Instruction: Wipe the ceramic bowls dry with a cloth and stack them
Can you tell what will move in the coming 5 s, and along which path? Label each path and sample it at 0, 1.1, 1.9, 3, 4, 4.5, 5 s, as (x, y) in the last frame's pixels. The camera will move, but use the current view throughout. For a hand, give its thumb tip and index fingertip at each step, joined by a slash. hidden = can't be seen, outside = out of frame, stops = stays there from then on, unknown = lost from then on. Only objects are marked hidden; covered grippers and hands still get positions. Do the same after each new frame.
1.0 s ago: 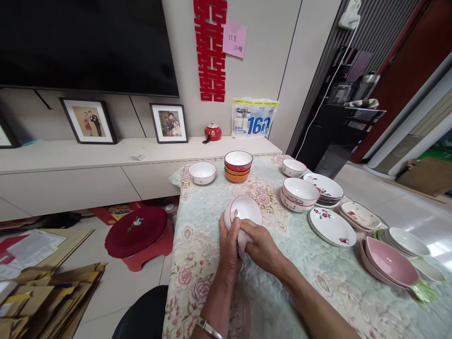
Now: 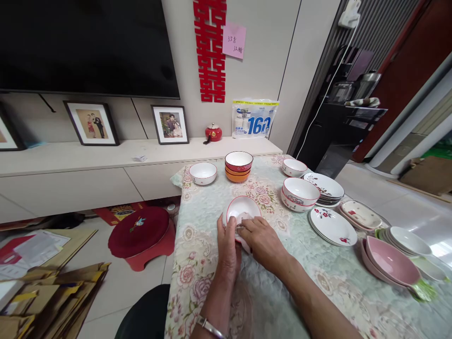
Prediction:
white ceramic bowl with red rim and pattern: (242, 216) (243, 214) (251, 227) (247, 220) (259, 232) stops
pale pink cloth: (242, 223) (244, 243) (256, 213) (250, 244) (275, 214) (270, 213) (264, 211)
right hand: (244, 238)/(237, 236) (244, 240)/(231, 238) (257, 225)/(253, 224) (251, 237)/(249, 243) (273, 210)/(267, 206) (260, 214)/(259, 211) (271, 219)/(261, 208)

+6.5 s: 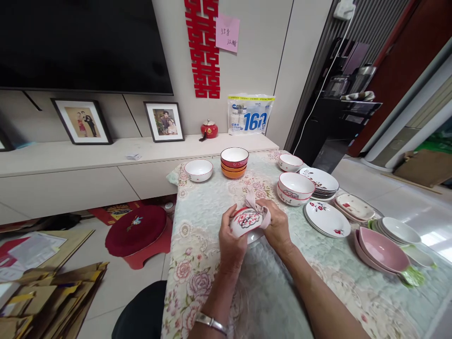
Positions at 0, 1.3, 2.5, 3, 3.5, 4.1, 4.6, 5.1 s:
white ceramic bowl with red rim and pattern: (247, 224) (243, 224) (250, 225) (247, 214) (236, 213) (246, 213) (259, 220) (250, 219)
pale pink cloth: (258, 208) (263, 212) (251, 221) (252, 228) (242, 225) (271, 210) (277, 207) (271, 206)
left hand: (248, 228)/(237, 206) (228, 216)/(230, 209) (245, 214)/(243, 206) (240, 216)/(229, 205) (221, 213)/(224, 208) (234, 213)/(230, 209) (269, 246)/(258, 224) (258, 227)/(253, 232)
right hand: (257, 212)/(252, 203) (248, 217)/(248, 218) (252, 219)/(244, 218) (248, 235)/(241, 235) (253, 228)/(242, 230) (258, 209)/(257, 205) (269, 213)/(266, 204) unknown

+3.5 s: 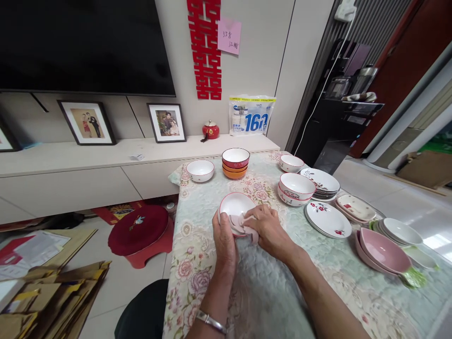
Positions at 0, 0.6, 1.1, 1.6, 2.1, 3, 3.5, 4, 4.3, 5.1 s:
white ceramic bowl with red rim and pattern: (237, 213) (246, 213) (260, 220) (251, 218) (255, 228) (253, 231) (263, 230) (265, 229) (263, 229) (267, 228)
pale pink cloth: (242, 225) (271, 210) (277, 207) (271, 206) (262, 204) (251, 217) (275, 203) (271, 203) (273, 203) (279, 203)
left hand: (222, 213)/(224, 208) (234, 212)/(230, 208) (269, 246)/(258, 224) (258, 226)/(253, 232) (254, 223)/(258, 221) (252, 221)/(257, 218) (254, 224)/(252, 233) (254, 228)/(251, 235) (255, 224)/(251, 233) (260, 228)/(258, 232)
right hand: (253, 228)/(243, 229) (258, 209)/(257, 205) (270, 213)/(266, 204) unknown

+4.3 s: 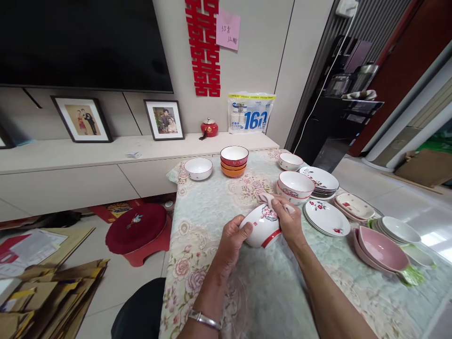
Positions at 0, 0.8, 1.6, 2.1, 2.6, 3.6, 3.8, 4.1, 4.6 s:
white ceramic bowl with red rim and pattern: (261, 227) (266, 226) (253, 230) (262, 228) (265, 228) (263, 227) (263, 228) (265, 230) (256, 231)
pale pink cloth: (271, 202) (278, 201) (246, 221) (275, 204) (276, 203) (275, 203) (275, 203) (275, 203) (249, 219)
left hand: (253, 223)/(249, 231) (258, 227)/(256, 231) (256, 228)/(255, 219) (254, 229)/(252, 231) (252, 230)/(252, 235) (257, 227)/(256, 231) (252, 224)/(254, 226) (255, 228)/(253, 235) (258, 226)/(258, 224)
right hand: (272, 202)/(267, 202) (281, 196)/(277, 200) (254, 224)/(244, 219) (274, 199)/(271, 206) (277, 198)/(273, 205) (275, 199)/(272, 203) unknown

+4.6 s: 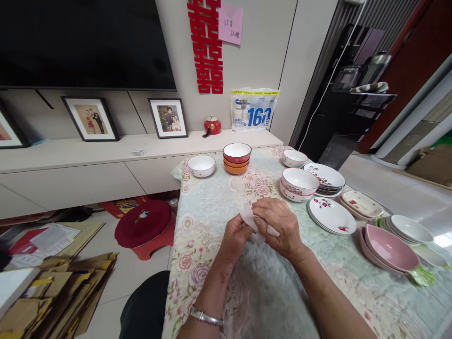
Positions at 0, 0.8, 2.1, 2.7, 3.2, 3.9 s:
white ceramic bowl with red rim and pattern: (258, 228) (258, 224) (271, 220) (260, 225) (252, 224) (263, 217)
pale pink cloth: (251, 216) (261, 207) (283, 198) (262, 205) (247, 209) (275, 198)
left hand: (260, 223)/(261, 221) (266, 230)/(263, 227) (269, 240)/(270, 233) (270, 233)/(267, 227) (250, 218)/(253, 217) (269, 231)/(257, 239)
right hand: (260, 218)/(252, 212) (266, 210)/(258, 203) (286, 194)/(278, 198) (266, 208)/(259, 200) (253, 219)/(245, 208) (277, 198)/(271, 200)

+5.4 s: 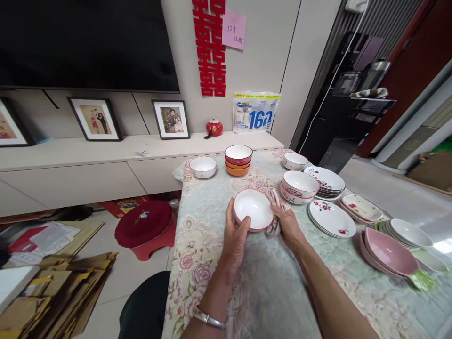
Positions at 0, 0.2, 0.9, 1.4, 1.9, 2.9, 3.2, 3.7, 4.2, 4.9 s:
pale pink cloth: (275, 209) (284, 203) (260, 205) (257, 229) (252, 231) (245, 229) (252, 233) (251, 228) stops
left hand: (248, 216)/(234, 200) (251, 218)/(235, 200) (259, 227)/(246, 203) (246, 218)/(237, 202) (245, 214)/(234, 203) (233, 209)/(231, 203) (248, 213)/(230, 202) (244, 212)/(230, 203) (236, 210)/(232, 203) (243, 212)/(229, 203)
right hand: (270, 203)/(266, 196) (286, 198)/(282, 190) (258, 222)/(248, 217) (251, 237)/(240, 225) (245, 229)/(241, 227) (251, 236)/(235, 231) (248, 231)/(241, 230) (257, 232)/(240, 225) stops

